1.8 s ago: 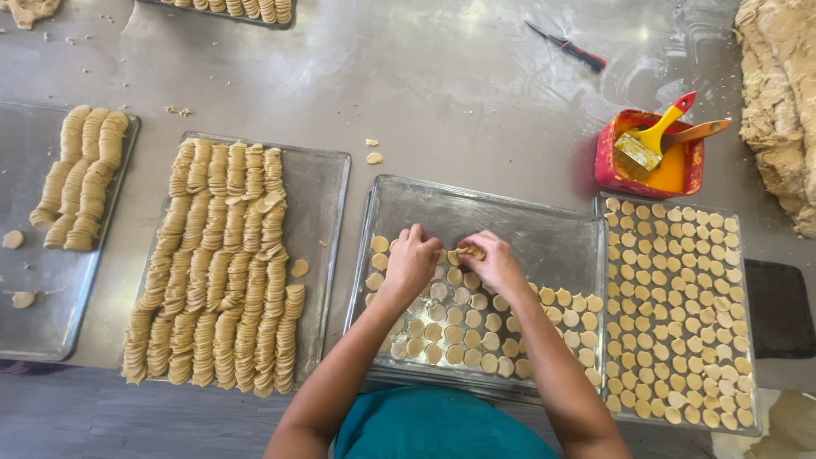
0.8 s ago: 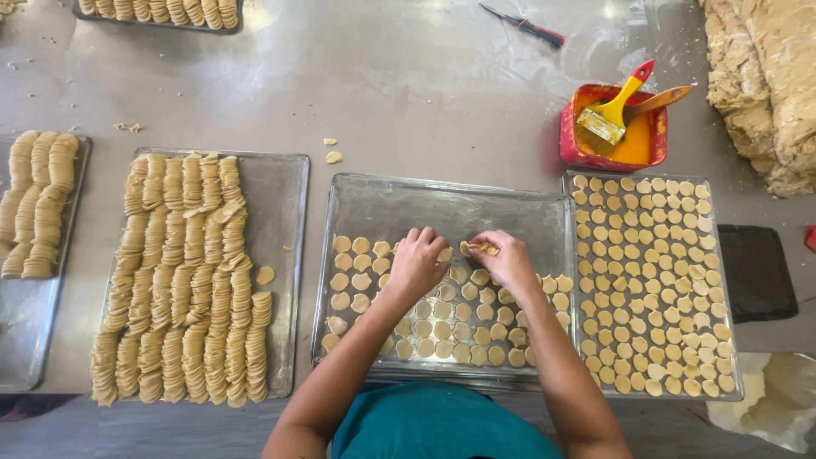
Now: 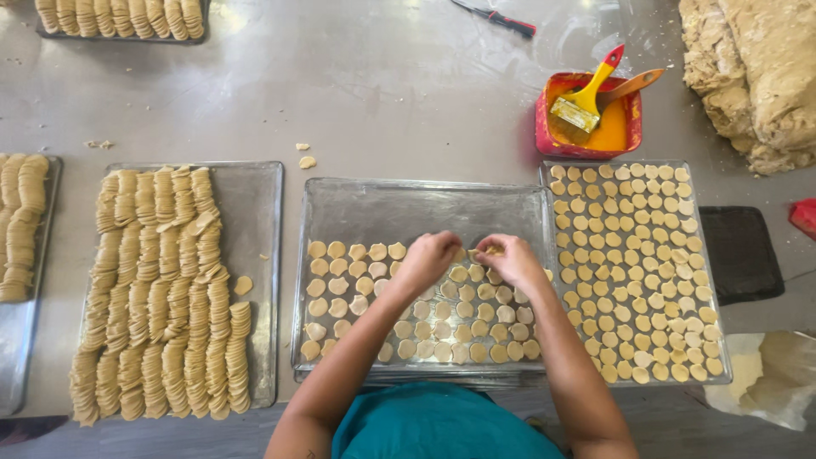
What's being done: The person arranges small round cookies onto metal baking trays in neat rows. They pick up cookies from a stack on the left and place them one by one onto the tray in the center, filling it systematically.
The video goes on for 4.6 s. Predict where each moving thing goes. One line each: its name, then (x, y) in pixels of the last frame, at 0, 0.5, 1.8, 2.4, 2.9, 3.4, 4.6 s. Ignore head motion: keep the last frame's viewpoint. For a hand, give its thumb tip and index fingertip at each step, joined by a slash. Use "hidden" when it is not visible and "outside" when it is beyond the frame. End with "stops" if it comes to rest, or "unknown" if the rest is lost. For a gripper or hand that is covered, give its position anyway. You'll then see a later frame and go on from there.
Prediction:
small stack of dough rounds: (486, 252) (512, 250) (530, 260) (566, 256) (551, 262) (456, 243) (359, 236)
left hand: (454, 243)/(455, 242) (479, 257)/(483, 250) (508, 259)/(513, 248) (545, 262)/(547, 255) (532, 264)/(538, 254) (447, 246)/(451, 229) (346, 242)/(355, 227)
right hand: (474, 258)/(478, 251) (511, 259)/(505, 242) (525, 261)/(529, 254) (561, 262)/(557, 251) (555, 268)/(548, 252) (466, 240)/(459, 229) (366, 238)/(362, 227)

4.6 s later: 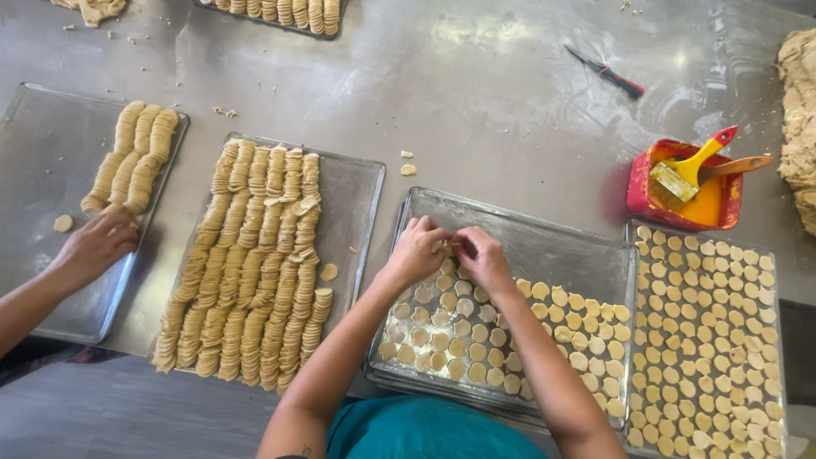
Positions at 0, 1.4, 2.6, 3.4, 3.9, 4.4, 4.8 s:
small stack of dough rounds: (321, 303) hidden (365, 282) (526, 252) (560, 264) (589, 271) (594, 276)
left hand: (439, 248)/(450, 235) (337, 286)/(344, 269) (296, 291)/(306, 275) (488, 266)/(499, 260) (535, 261)/(544, 257) (566, 272)/(571, 268) (584, 275)/(587, 269)
right hand: (458, 248)/(457, 237) (362, 270)/(359, 262) (378, 282)/(365, 270) (525, 256)/(532, 242) (557, 269)/(565, 257) (583, 274)/(588, 261) (597, 283)/(591, 274)

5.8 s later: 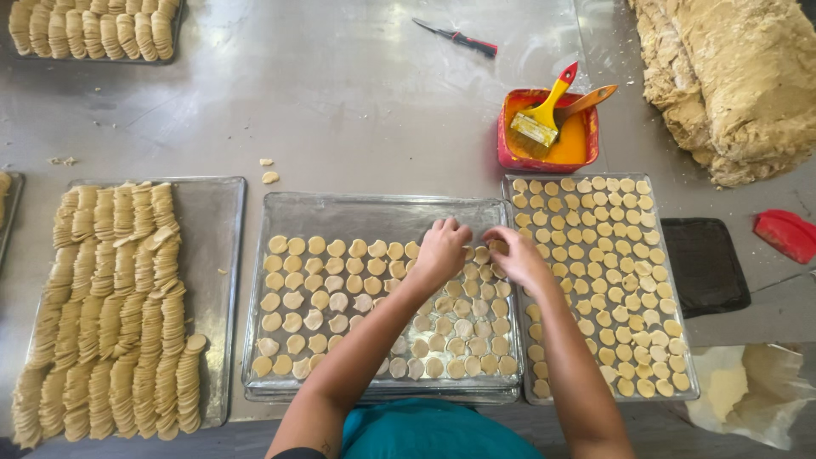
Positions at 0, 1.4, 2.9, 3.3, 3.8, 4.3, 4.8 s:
small stack of dough rounds: (189, 368) (189, 368) (306, 217) (330, 216) (351, 212) (368, 211) (395, 215)
left hand: (465, 248)/(468, 240) (102, 355)/(103, 346) (258, 253)/(262, 244) (296, 224)/(297, 213) (289, 214)/(285, 208) (328, 217)/(331, 204) (359, 218)/(360, 206)
right hand: (489, 253)/(484, 236) (216, 301)/(217, 288) (292, 224)/(298, 213) (319, 222)/(322, 210) (343, 209)/(345, 206) (354, 217)/(361, 207) (384, 217)/(386, 211)

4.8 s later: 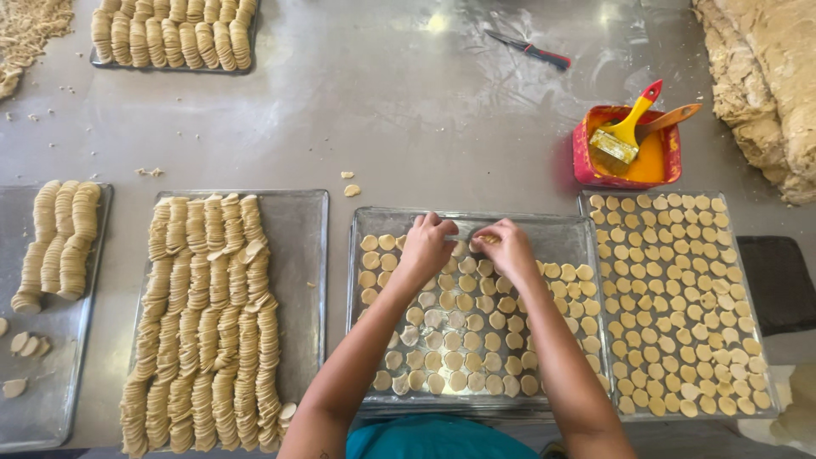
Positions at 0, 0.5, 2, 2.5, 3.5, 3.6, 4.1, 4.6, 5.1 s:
small stack of dough rounds: (483, 241) (526, 244) (579, 256) (603, 252) (524, 234) (480, 226) (418, 232) (422, 237) hidden
left hand: (451, 244)/(453, 233) (478, 243)/(481, 239) (545, 259)/(552, 248) (562, 261)/(568, 252) (500, 234)/(499, 224) (459, 230)/(457, 222) (388, 229)/(389, 219) (406, 240)/(411, 234) (279, 284)/(283, 272)
right hand: (474, 243)/(475, 237) (518, 224)/(516, 232) (556, 253)/(558, 245) (581, 258)/(579, 241) (511, 231)/(508, 222) (471, 226)/(468, 220) (419, 228)/(418, 221) (433, 236)/(427, 222) (301, 377)/(299, 356)

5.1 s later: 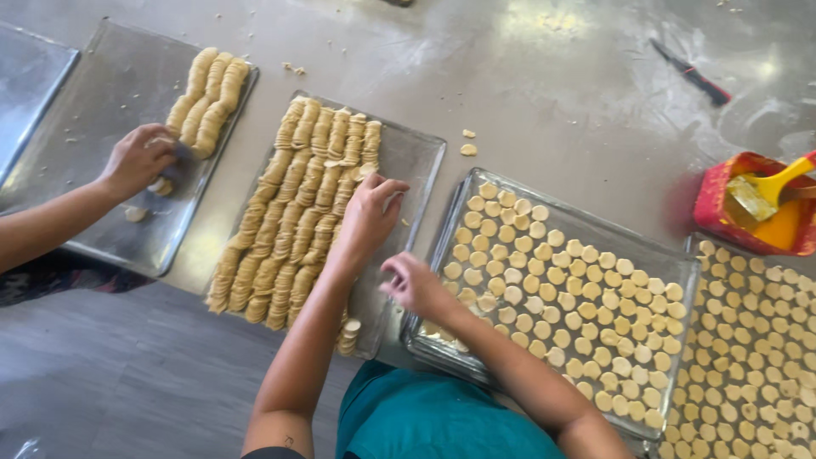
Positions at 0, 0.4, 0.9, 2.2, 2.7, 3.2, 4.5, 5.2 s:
small stack of dough rounds: (348, 337) (347, 333) (451, 243) (587, 221) (609, 230) (633, 239) (680, 260) hidden
left hand: (398, 196)/(405, 187) (375, 207)/(381, 197) (398, 214)/(405, 207) (576, 214)/(575, 212) (601, 216)/(597, 210) (605, 226)/(617, 219) (656, 256)/(665, 255) (407, 239)/(412, 228)
right hand: (382, 288)/(384, 270) (340, 359)/(345, 319) (472, 248)/(449, 231) (592, 222)/(595, 214) (616, 228)/(617, 226) (637, 235)/(640, 228) (681, 255)/(688, 247) (678, 258)/(687, 250)

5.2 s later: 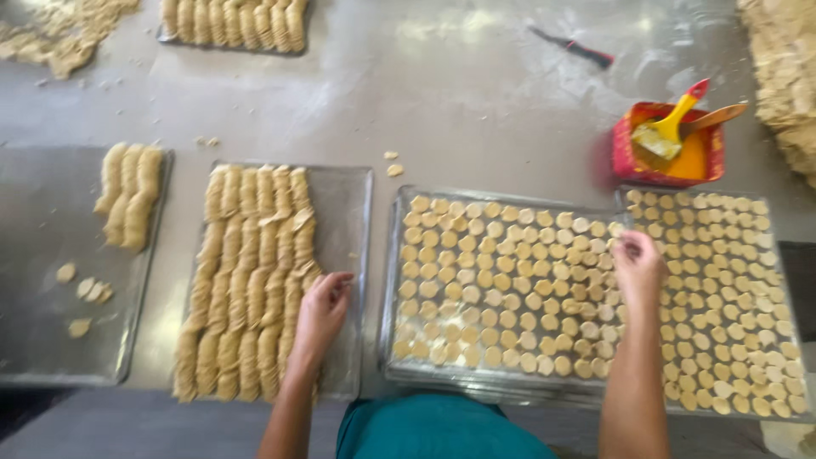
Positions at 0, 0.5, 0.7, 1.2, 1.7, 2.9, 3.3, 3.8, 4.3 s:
small stack of dough rounds: hidden (297, 388) (293, 390) (335, 322) (448, 297) (643, 223) (602, 228) (574, 224) (596, 223)
left hand: (346, 283)/(349, 270) (258, 312)/(260, 297) (245, 328)/(247, 314) (266, 323)/(269, 312) (439, 299)/(441, 293) (605, 231)/(611, 223) (596, 259)/(599, 244) (585, 259)/(587, 240) (570, 222)/(574, 215)
right hand: (613, 242)/(619, 233) (308, 415)/(290, 390) (313, 420)/(288, 402) (337, 315)/(335, 305) (459, 298)/(458, 285) (637, 227)/(640, 214) (601, 227)/(597, 220) (581, 224)/(575, 213) (591, 228)/(596, 219)

